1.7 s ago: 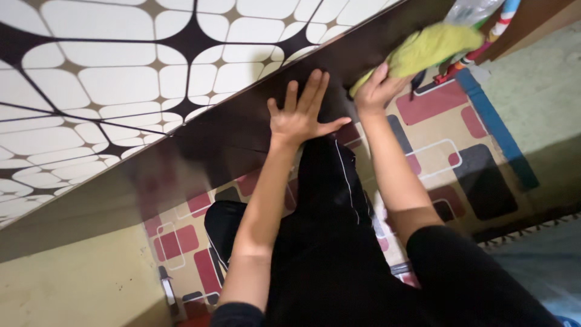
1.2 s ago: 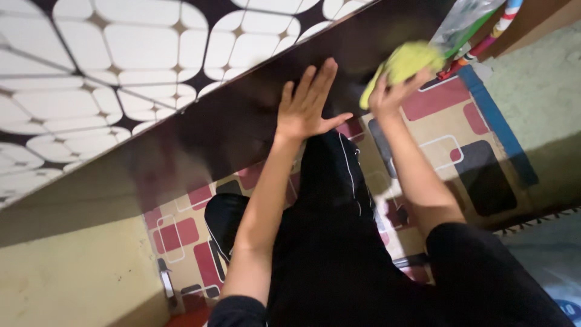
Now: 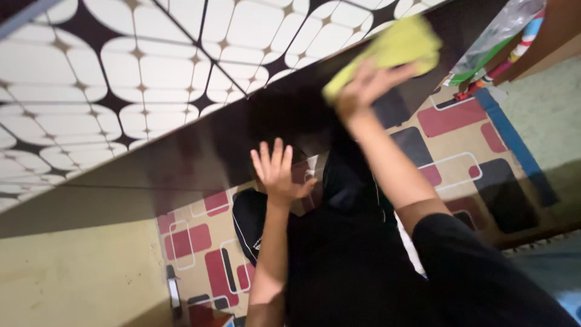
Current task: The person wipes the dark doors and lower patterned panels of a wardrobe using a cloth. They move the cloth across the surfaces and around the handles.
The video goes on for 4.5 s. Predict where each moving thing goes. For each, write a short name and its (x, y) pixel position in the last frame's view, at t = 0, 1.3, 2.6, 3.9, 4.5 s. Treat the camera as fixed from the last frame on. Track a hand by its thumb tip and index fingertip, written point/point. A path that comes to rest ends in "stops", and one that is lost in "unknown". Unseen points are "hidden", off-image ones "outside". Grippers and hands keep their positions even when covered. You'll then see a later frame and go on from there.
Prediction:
yellow-green cleaning cloth: (390, 55) (376, 93) (174, 202) (195, 3) (332, 79)
left hand: (317, 176)/(287, 145) (308, 176)/(288, 150) (90, 300)/(47, 260) (154, 98)/(73, 70) (179, 102)/(130, 89)
right hand: (372, 60)/(403, 50) (352, 101)/(385, 98) (170, 209)/(146, 199) (174, 53)/(155, 4) (307, 85)/(340, 80)

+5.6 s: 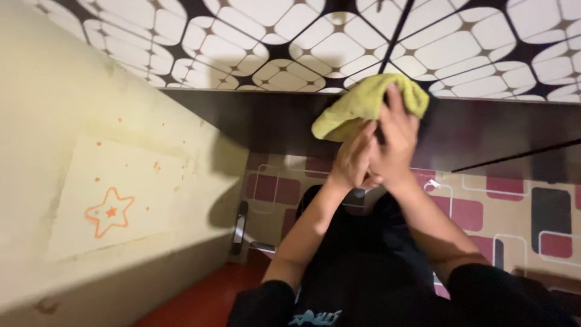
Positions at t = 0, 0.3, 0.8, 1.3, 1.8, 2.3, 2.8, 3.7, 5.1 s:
yellow-green cleaning cloth: (372, 104) (375, 91) (280, 60) (208, 30) (341, 4) (168, 31) (231, 24) (140, 93) (245, 139)
left hand: (378, 177)/(369, 128) (382, 121)/(370, 90) (323, 43)/(288, 30) (220, 22)/outside outside (178, 26)/outside outside (186, 73)/(108, 76) (276, 128)/(227, 137)
right hand: (371, 124)/(374, 97) (392, 124)/(396, 99) (394, 132)/(390, 119) (401, 137)/(391, 133) (400, 138)/(388, 138) (392, 141)/(379, 141) (368, 152)/(355, 154) (355, 164)/(342, 164) (354, 175)/(342, 178)

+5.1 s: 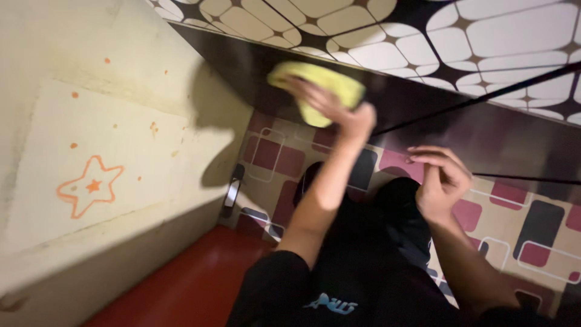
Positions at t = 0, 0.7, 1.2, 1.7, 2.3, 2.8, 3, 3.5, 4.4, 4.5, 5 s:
yellow-green cleaning cloth: (318, 89) (250, 62) (264, 109) (369, 114) (267, 76) (396, 92) (412, 110) (388, 122) (401, 147) (407, 149) (452, 144)
left hand: (358, 83)/(297, 82) (275, 53)/(224, 53) (239, 96)/(233, 92) (410, 130)/(398, 112) (295, 83)/(244, 79) (442, 119)/(433, 90) (451, 127)/(463, 119) (413, 128)/(422, 122) (410, 156)/(433, 156) (424, 157)/(444, 153) (465, 155)/(488, 152)
right hand: (430, 155)/(416, 156) (417, 152)/(402, 158) (397, 160)/(381, 164) (412, 170)/(407, 169) (415, 177)/(412, 172) (436, 179)/(432, 176) (457, 183)/(452, 176) (471, 194)/(466, 188) (498, 201)/(495, 194) (495, 202)/(493, 195) (505, 209)/(504, 202)

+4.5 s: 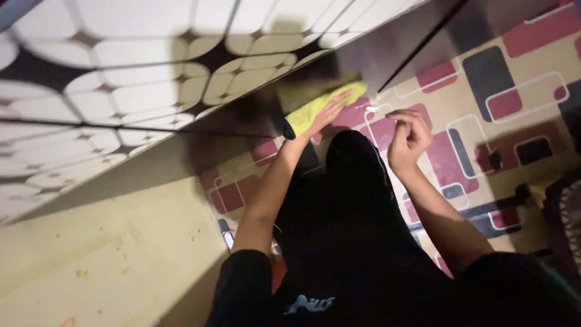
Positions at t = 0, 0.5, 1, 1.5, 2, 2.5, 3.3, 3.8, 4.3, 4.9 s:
yellow-green cleaning cloth: (322, 109) (347, 82) (318, 122) (284, 154) (249, 84) (237, 141) (218, 151) (265, 130) (202, 151) (218, 142)
left hand: (341, 103)/(352, 88) (366, 79)/(379, 65) (326, 131)/(340, 117) (281, 168)/(271, 148) (219, 199)/(215, 182) (198, 227)/(199, 209) (192, 243)/(194, 221) (191, 228)/(196, 208) (191, 236)/(198, 210) (185, 243)/(191, 215)
right hand: (401, 119)/(392, 117) (420, 112)/(413, 109) (393, 130)/(388, 122) (300, 159)/(304, 151) (243, 106)/(229, 107) (239, 163)/(222, 162) (202, 162)/(185, 170) (259, 141)/(237, 149) (204, 148)/(176, 166) (222, 145)/(196, 155)

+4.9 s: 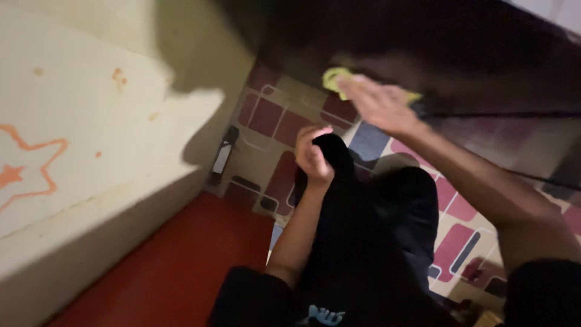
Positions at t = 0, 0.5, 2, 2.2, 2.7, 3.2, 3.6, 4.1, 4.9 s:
yellow-green cleaning cloth: (368, 89) (397, 112) (389, 129) (416, 143) (505, 154) (502, 151) outside outside outside
left hand: (315, 149)/(326, 129) (340, 155)/(352, 135) (421, 162)/(417, 153) (429, 167)/(422, 157) (459, 184)/(454, 174) (443, 175)/(435, 167) (451, 174)/(444, 164) (458, 152)/(455, 139) (457, 148)/(456, 132)
right hand: (362, 94)/(343, 82) (386, 111)/(367, 106) (407, 122)/(391, 118) (441, 135)/(428, 128) (508, 151)/(515, 162) (496, 148)/(502, 148) outside outside outside

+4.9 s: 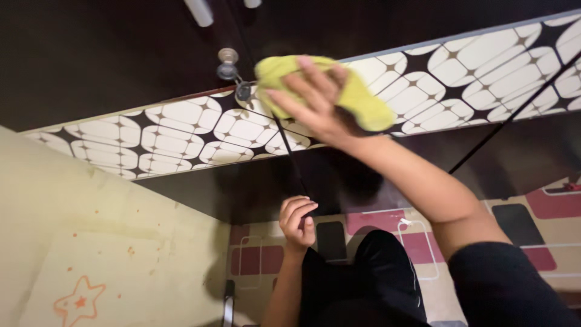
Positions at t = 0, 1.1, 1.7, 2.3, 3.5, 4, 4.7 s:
yellow-green cleaning cloth: (325, 89) (317, 87) (336, 102) (248, 174) (158, 127) (225, 118) (243, 198)
left hand: (313, 214)/(315, 203) (297, 156)/(262, 147) (298, 159)/(270, 147) (267, 199)/(245, 190) (236, 212)/(214, 200) (232, 209)/(206, 198) (218, 230)/(211, 222)
right hand: (292, 93)/(272, 85) (276, 87)/(273, 74) (307, 102)/(297, 95) (228, 177)/(207, 177) (122, 127)/(101, 121) (205, 117)/(202, 103) (231, 194)/(211, 201)

